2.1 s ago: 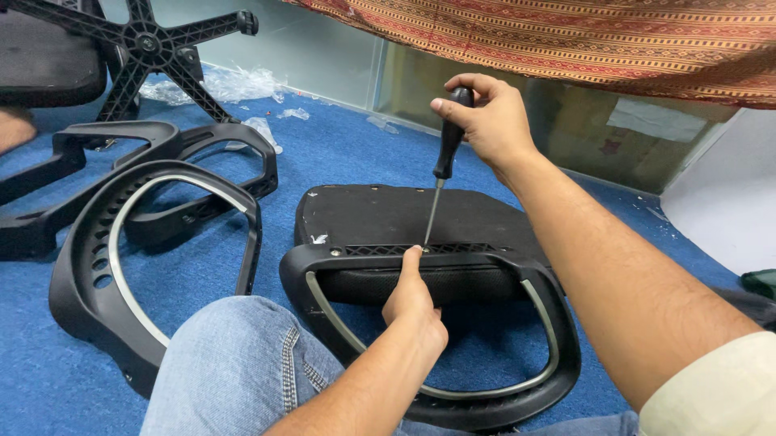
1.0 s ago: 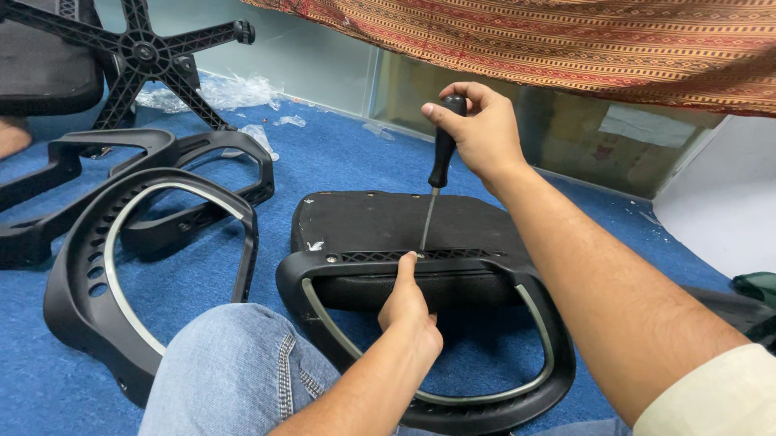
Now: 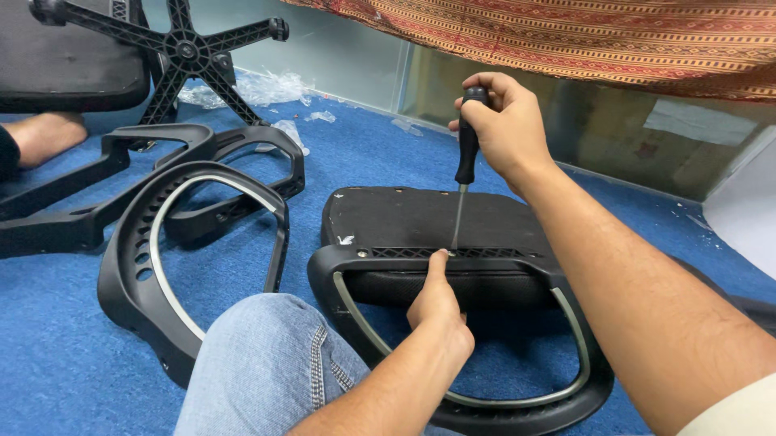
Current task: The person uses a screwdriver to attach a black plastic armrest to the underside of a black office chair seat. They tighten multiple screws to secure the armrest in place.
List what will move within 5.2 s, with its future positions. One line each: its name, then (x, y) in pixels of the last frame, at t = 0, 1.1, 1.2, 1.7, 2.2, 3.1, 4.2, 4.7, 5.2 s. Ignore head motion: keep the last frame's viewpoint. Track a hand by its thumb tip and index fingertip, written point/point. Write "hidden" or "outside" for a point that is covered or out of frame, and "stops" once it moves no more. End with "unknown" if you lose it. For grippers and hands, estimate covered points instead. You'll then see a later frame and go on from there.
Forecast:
left hand: (443, 249)/(453, 275) (441, 250)/(450, 273) (443, 251)/(450, 280) (441, 250)/(450, 272) (443, 248)/(446, 285) (441, 249)/(446, 278) (445, 248)/(446, 287) (441, 248)/(444, 280) (442, 249)/(441, 289)
right hand: (464, 110)/(464, 86) (484, 103)/(487, 85) (484, 102)/(480, 92) (475, 110)/(480, 82) (457, 111)/(465, 87) (482, 101)/(481, 85) (460, 109)/(463, 79) (460, 113)/(468, 88) (461, 104)/(471, 90)

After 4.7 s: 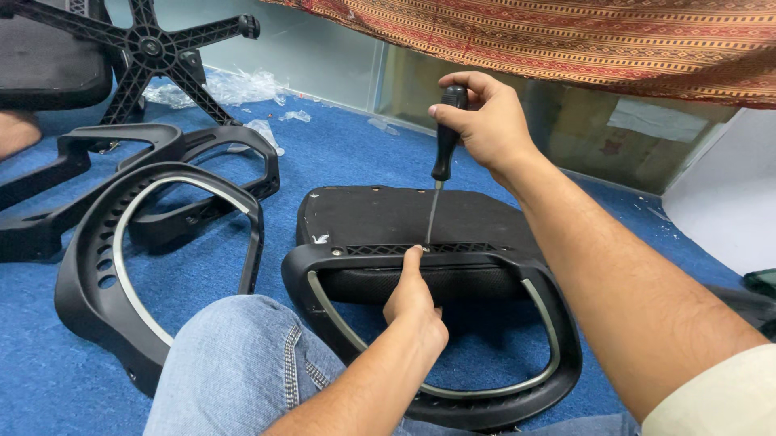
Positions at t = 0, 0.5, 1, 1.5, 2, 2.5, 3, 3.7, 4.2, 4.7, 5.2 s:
black-handled screwdriver: (443, 166) (446, 165) (440, 165) (446, 165) (443, 163) (440, 164) (489, 165) (468, 233) stops
right hand: (433, 111)/(441, 86) (434, 102)/(443, 89) (433, 100)/(435, 91) (450, 95)/(442, 94) (449, 99)/(446, 81) (444, 105)/(446, 82) (445, 105)/(461, 80) (428, 247)/(433, 244) stops

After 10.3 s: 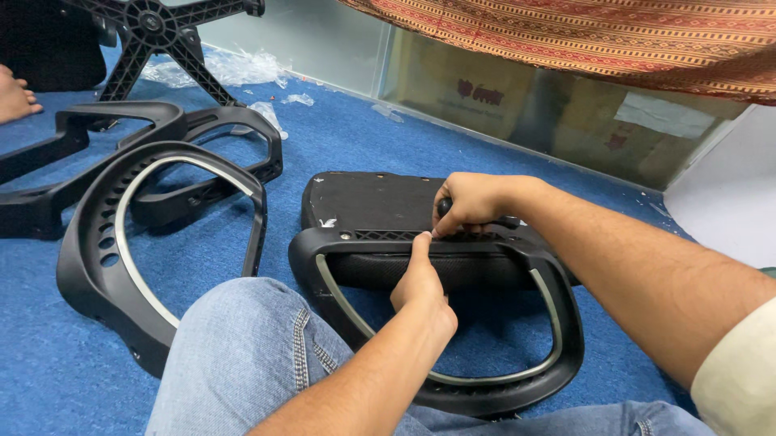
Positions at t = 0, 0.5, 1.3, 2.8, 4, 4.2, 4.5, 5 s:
black-handled screwdriver: (489, 218) (495, 212) (472, 152) stops
right hand: (440, 236)/(446, 232) (445, 200)/(422, 190) (484, 86)/(485, 75) (473, 89)/(474, 66) (478, 87)/(468, 73) (456, 89)/(464, 75) (483, 89)/(472, 78) (477, 88)/(474, 75)

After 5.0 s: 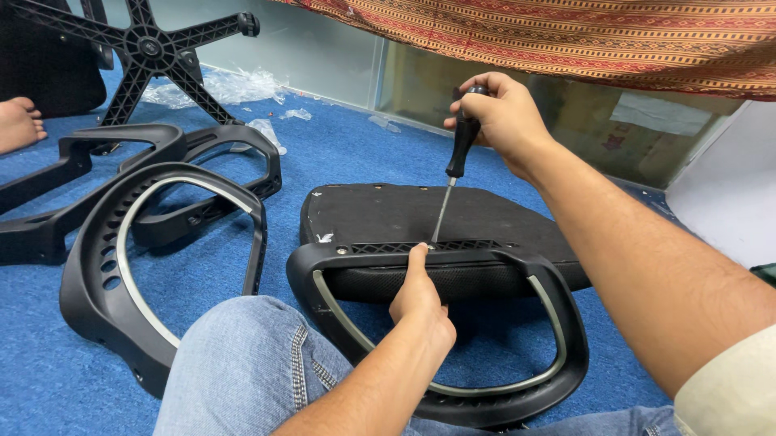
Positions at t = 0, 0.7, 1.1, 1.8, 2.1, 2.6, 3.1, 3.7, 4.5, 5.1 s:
left hand: (423, 244)/(432, 273) (422, 245)/(431, 270) (386, 240)/(417, 267) (432, 286)/(432, 281) (435, 289)/(434, 281) (435, 290)/(433, 285) (438, 292)/(433, 286) (440, 291)/(431, 289) (413, 242)/(428, 263) (413, 240)/(427, 260)
right hand: (464, 102)/(460, 88) (443, 101)/(449, 93) (455, 102)/(454, 88) (445, 107)/(457, 94) (447, 115)/(457, 72) (442, 111)/(449, 78) (444, 111)/(457, 86) (442, 109)/(452, 90) (453, 106)/(448, 85) (468, 104)/(462, 89)

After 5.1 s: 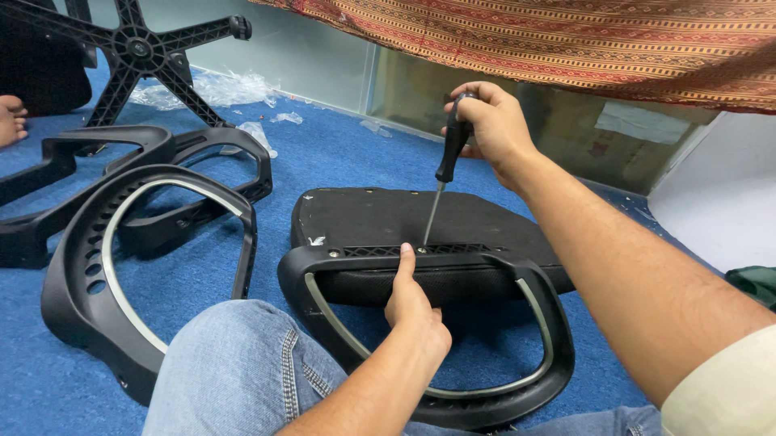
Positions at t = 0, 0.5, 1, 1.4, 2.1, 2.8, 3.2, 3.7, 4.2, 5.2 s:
right hand: (458, 110)/(453, 95) (464, 106)/(457, 98) (451, 110)/(446, 90) (437, 117)/(444, 93) (442, 109)/(445, 86) (446, 104)/(443, 93) (449, 108)/(453, 81) (447, 106)/(453, 82) (438, 109)/(448, 97) (449, 98)/(444, 92)

